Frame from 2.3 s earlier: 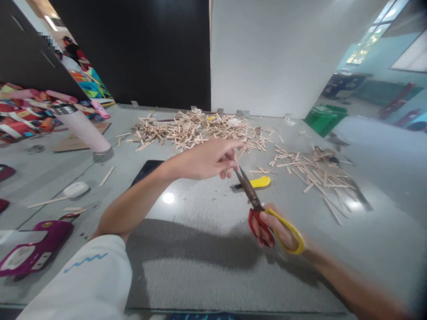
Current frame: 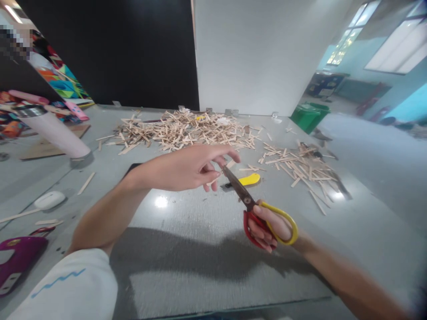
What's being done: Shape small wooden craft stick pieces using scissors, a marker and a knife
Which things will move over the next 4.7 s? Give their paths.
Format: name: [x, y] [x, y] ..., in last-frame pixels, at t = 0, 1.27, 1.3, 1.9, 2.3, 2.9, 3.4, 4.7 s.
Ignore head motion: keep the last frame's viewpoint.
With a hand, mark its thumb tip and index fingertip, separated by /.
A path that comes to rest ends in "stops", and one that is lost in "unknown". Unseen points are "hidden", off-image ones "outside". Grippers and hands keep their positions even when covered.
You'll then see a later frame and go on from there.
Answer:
small wooden craft stick: [222, 172] [227, 162] [227, 162] [228, 162] [225, 164] [223, 167] [223, 165] [219, 172]
left hand: [220, 175]/[239, 165] [224, 168]/[243, 153] [225, 167]/[243, 153] [230, 160]/[242, 145] [237, 152]/[234, 162] [242, 158]/[227, 175] [234, 160]/[221, 177] [228, 172]/[212, 183]
right hand: [250, 205]/[262, 237] [252, 203]/[259, 237] [252, 203]/[259, 237] [246, 204]/[259, 236] [243, 207]/[259, 240] [240, 210]/[255, 237] [236, 210]/[258, 239] [232, 216]/[252, 231]

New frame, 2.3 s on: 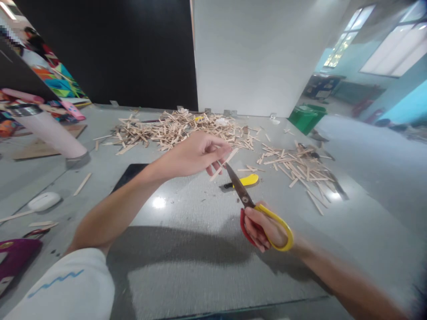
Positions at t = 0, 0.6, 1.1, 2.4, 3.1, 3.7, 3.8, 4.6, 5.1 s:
scissors with red and yellow handles: [252, 210] [251, 211] [251, 210] [246, 211] [247, 212] [246, 207] [245, 208] [244, 215] [240, 214]
small wooden craft stick: [223, 164] [222, 168] [222, 165] [217, 172] [217, 172] [214, 163] [214, 160] [193, 126] [188, 123]
left hand: [235, 152]/[232, 163] [240, 158]/[226, 175] [233, 160]/[219, 177] [227, 172]/[211, 183] [216, 179]/[221, 185] [213, 169]/[221, 163] [215, 165]/[220, 160] [198, 132]/[199, 129] [202, 123]/[216, 126]
right hand: [241, 207]/[257, 240] [239, 210]/[253, 237] [235, 210]/[256, 239] [230, 216]/[251, 232] [234, 212]/[257, 241] [239, 205]/[249, 232] [237, 204]/[246, 232] [233, 216]/[241, 239] [229, 220]/[235, 228]

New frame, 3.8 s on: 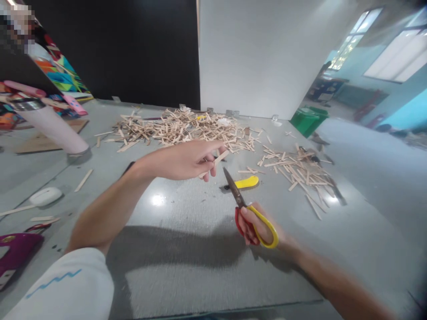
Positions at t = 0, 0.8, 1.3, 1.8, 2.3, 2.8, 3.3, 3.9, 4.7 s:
scissors with red and yellow handles: [245, 210] [243, 219] [240, 221] [248, 220] [260, 220] [258, 216] [266, 218] [273, 212] [264, 223]
small wooden craft stick: [216, 162] [197, 129] [192, 126] [217, 148] [240, 160] [233, 154] [240, 160] [240, 157] [240, 163]
left hand: [217, 168]/[222, 162] [202, 135]/[202, 132] [206, 127]/[219, 129] [233, 145]/[232, 145] [242, 164]/[250, 162] [237, 160]/[236, 161] [242, 170]/[247, 163] [240, 166]/[240, 163] [242, 171]/[241, 169]
right hand: [237, 207]/[244, 234] [233, 217]/[239, 240] [229, 221]/[234, 229] unknown

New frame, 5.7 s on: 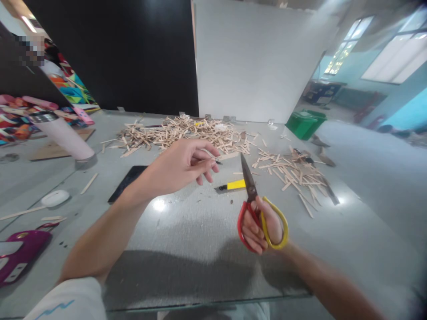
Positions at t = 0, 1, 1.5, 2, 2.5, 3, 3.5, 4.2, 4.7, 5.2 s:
scissors with red and yellow handles: [256, 204] [269, 184] stops
yellow utility knife: [234, 186] [234, 185] [251, 177] [259, 182] [259, 182] [259, 183] [260, 182] [259, 183] [262, 180] [261, 192]
small wooden craft stick: [222, 158] [211, 193] [200, 179] [212, 246] [195, 165] [224, 189] [240, 202] [192, 223] [185, 167] [222, 200]
left hand: [216, 164]/[219, 162] [219, 192]/[214, 189] [203, 183]/[203, 188] [203, 235]/[202, 247] [201, 164]/[192, 169] [216, 190]/[214, 196] [230, 197]/[230, 199] [182, 218]/[179, 223] [185, 172]/[186, 170] [230, 208]/[226, 202]
right hand: [253, 195]/[255, 231] [244, 188]/[236, 183] [260, 181]/[256, 178] [264, 186]/[261, 181] [263, 187]/[261, 182] [263, 187]/[260, 182] [262, 187]/[260, 182] [263, 188]/[260, 183] [265, 181]/[261, 179] [252, 197]/[256, 195]

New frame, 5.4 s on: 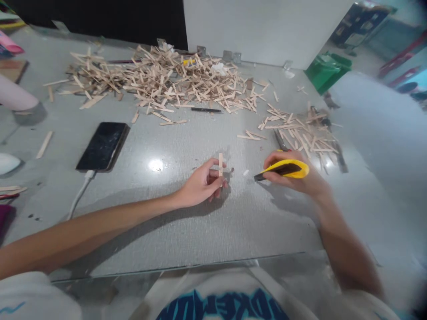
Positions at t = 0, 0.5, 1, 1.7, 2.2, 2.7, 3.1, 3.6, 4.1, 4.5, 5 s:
yellow utility knife: [283, 169] [272, 193] [263, 195] [261, 200] [263, 200] [262, 204] [274, 180] [257, 209] [268, 198] [266, 186] [262, 191]
small wooden craft stick: [221, 168] [224, 175] [224, 173] [224, 174] [224, 174] [224, 171] [226, 175] [224, 171] [228, 172] [234, 179] [234, 183]
left hand: [229, 178]/[226, 170] [229, 184]/[229, 180] [231, 183]/[228, 180] [229, 185]/[227, 180] [230, 184]/[228, 178] [230, 181]/[229, 178] [232, 182]/[232, 180] [230, 178]/[230, 176] [228, 179]/[228, 174] [228, 185]/[233, 181] [226, 189]/[229, 191]
right hand: [260, 176]/[266, 175] [243, 180]/[241, 179] [238, 183]/[234, 181] [236, 182]/[233, 184] [236, 182]/[234, 184] [235, 185]/[233, 187] [241, 171]/[241, 178] [235, 189]/[230, 187] [248, 178]/[247, 165] [242, 168]/[239, 165] [238, 172]/[234, 173]

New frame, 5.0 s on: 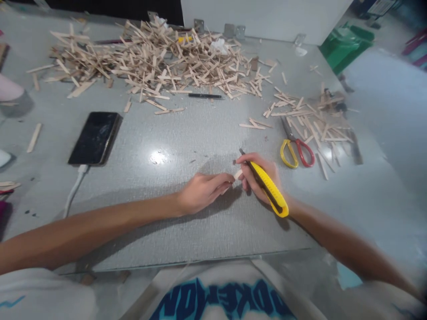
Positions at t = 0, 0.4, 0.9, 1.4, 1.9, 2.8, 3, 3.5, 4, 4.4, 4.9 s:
yellow utility knife: [266, 186] [265, 189] [269, 184] [266, 188] [270, 189] [262, 194] [264, 195] [265, 196] [269, 195] [273, 189] [294, 158]
small wooden craft stick: [236, 177] [235, 178] [235, 176] [236, 174] [235, 171] [228, 174] [229, 175] [230, 176] [231, 175] [233, 168] [230, 166]
left hand: [227, 183]/[230, 185] [224, 185]/[225, 189] [222, 178]/[225, 181] [229, 183]/[231, 182] [225, 176]/[223, 177] [217, 177]/[221, 180] [217, 178]/[220, 180] [219, 180]/[222, 181] [219, 179]/[221, 181] [220, 175]/[223, 166] [215, 170]/[217, 158]
right hand: [241, 165]/[236, 165] [240, 169]/[235, 168] [243, 164]/[240, 164] [243, 166]/[238, 165] [244, 167]/[242, 163] [237, 173]/[234, 172] [238, 174]/[236, 171] [239, 174]/[238, 171] [242, 173]/[243, 169] [248, 165]/[248, 161] [290, 138]/[305, 108]

